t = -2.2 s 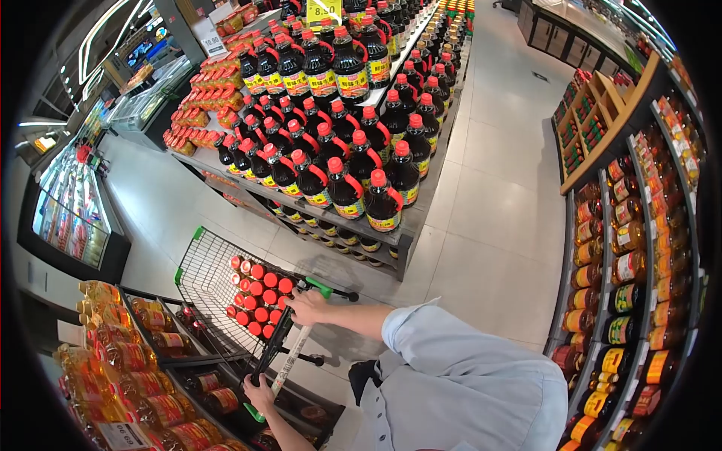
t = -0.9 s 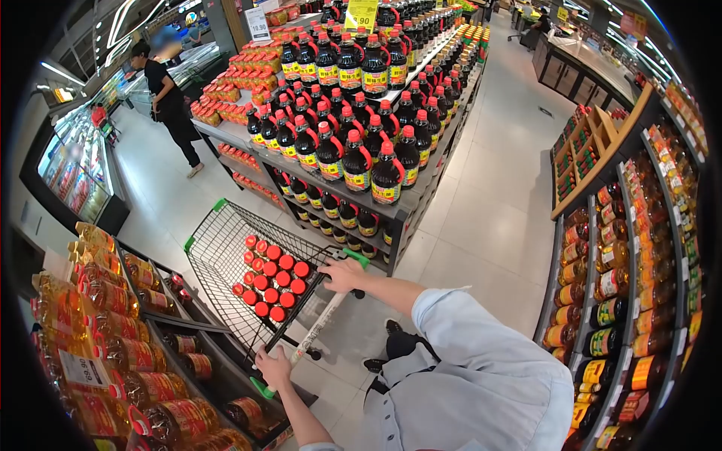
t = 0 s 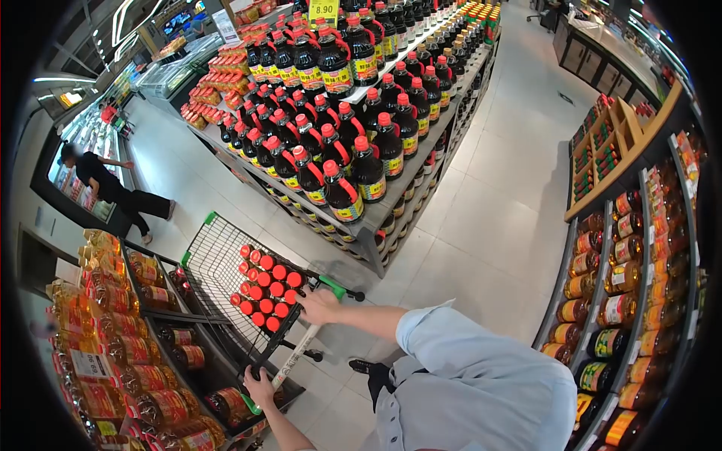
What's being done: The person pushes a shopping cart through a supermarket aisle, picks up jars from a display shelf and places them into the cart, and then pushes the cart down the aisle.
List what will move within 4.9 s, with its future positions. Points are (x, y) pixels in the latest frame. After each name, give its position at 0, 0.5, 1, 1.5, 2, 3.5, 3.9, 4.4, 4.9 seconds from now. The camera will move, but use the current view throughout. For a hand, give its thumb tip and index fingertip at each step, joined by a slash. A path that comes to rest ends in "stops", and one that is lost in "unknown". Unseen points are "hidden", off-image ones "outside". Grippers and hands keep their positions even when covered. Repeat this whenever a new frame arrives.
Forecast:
wire shopping cart with green trim: (253, 293) (265, 298) (271, 302) (272, 306) (272, 306) (260, 319) (258, 324) stops
left hand: (262, 369)/(250, 367) (278, 376)/(265, 377) (287, 379)/(272, 380) (289, 380)/(274, 380) (290, 381)/(276, 381) (288, 382)/(274, 381) (286, 386)/(271, 384) (283, 385)/(268, 384) (282, 383)/(266, 381)
right hand: (306, 313)/(301, 298) (321, 315)/(314, 300) (329, 318)/(321, 301) (333, 317)/(324, 299) (333, 318)/(323, 301) (335, 321)/(323, 304) (330, 326)/(321, 309) stops

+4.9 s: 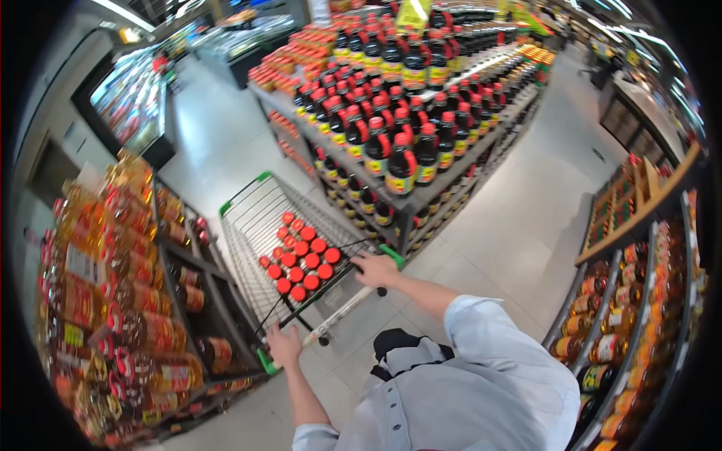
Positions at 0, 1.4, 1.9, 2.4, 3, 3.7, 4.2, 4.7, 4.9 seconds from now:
wire shopping cart with green trim: (290, 257) (274, 218) (270, 210) (278, 204) (268, 199) (259, 198) (273, 202) (291, 215) (295, 221)
left hand: (294, 328)/(277, 323) (270, 297)/(257, 294) (264, 289)/(252, 286) (260, 286)/(250, 283) (252, 277)/(242, 272) (249, 273)/(237, 269) (256, 282)/(244, 277) (276, 302)/(262, 299) (286, 311)/(271, 308)
right hand: (358, 276)/(353, 260) (328, 243)/(325, 231) (323, 239)/(322, 225) (321, 238)/(320, 225) (311, 232)/(311, 219) (306, 231)/(307, 219) (316, 238)/(314, 224) (336, 249)/(331, 234) (346, 256)/(339, 240)

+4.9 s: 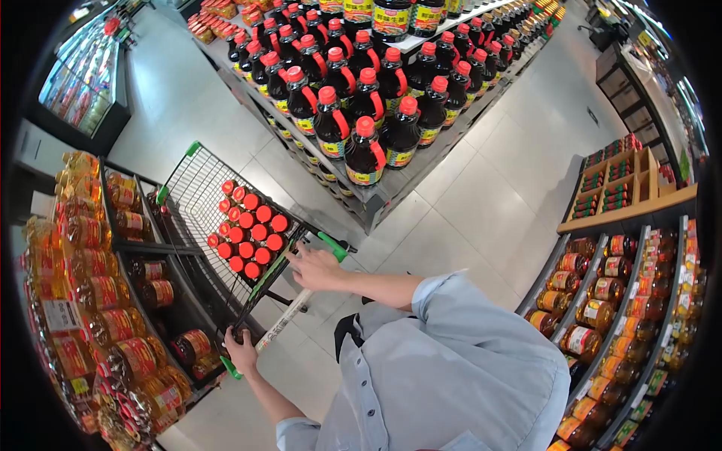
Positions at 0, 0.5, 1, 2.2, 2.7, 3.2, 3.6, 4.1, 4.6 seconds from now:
wire shopping cart with green trim: (235, 229) (253, 274) (284, 280) (368, 311) (424, 321) (466, 319) (494, 306) (530, 300) (556, 284)
left hand: (246, 332)/(230, 327) (279, 355)/(261, 352) (315, 368)/(296, 366) (429, 369)/(415, 377) (476, 347)/(462, 359) (512, 320)/(503, 334) (537, 295)/(530, 310) (558, 277)/(554, 296) (572, 260)/(568, 276)
right hand: (299, 274)/(289, 252) (332, 294)/(322, 274) (369, 301)/(355, 282) (460, 290)/(437, 274) (485, 268)/(465, 259) (504, 244)/(486, 242) (518, 228)/(502, 230) (535, 219)/(521, 224) (551, 209)/(540, 215)

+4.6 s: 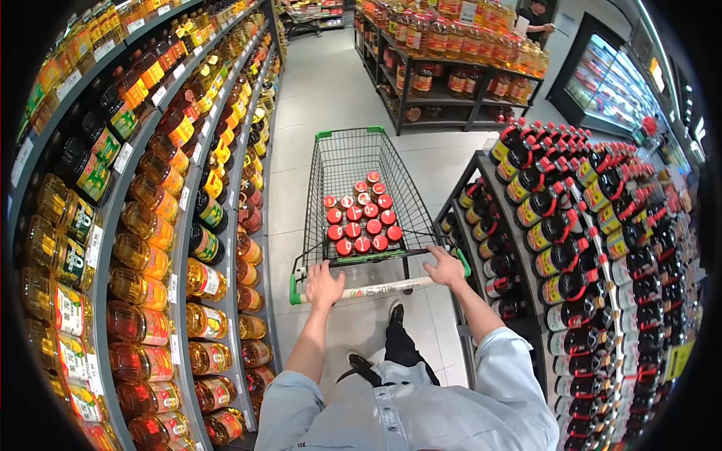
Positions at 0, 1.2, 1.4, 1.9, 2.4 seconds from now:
wire shopping cart with green trim: (361, 207) (391, 300) (387, 317) (362, 386) (350, 429)
left hand: (342, 275)/(325, 262) (343, 371)/(328, 358) (345, 387)/(330, 374) (352, 427)/(330, 412) outside/(331, 446)
right hand: (426, 265)/(429, 247) (434, 355)/(438, 333) (437, 372)/(441, 349) (435, 414)/(440, 393) (433, 449)/(437, 434)

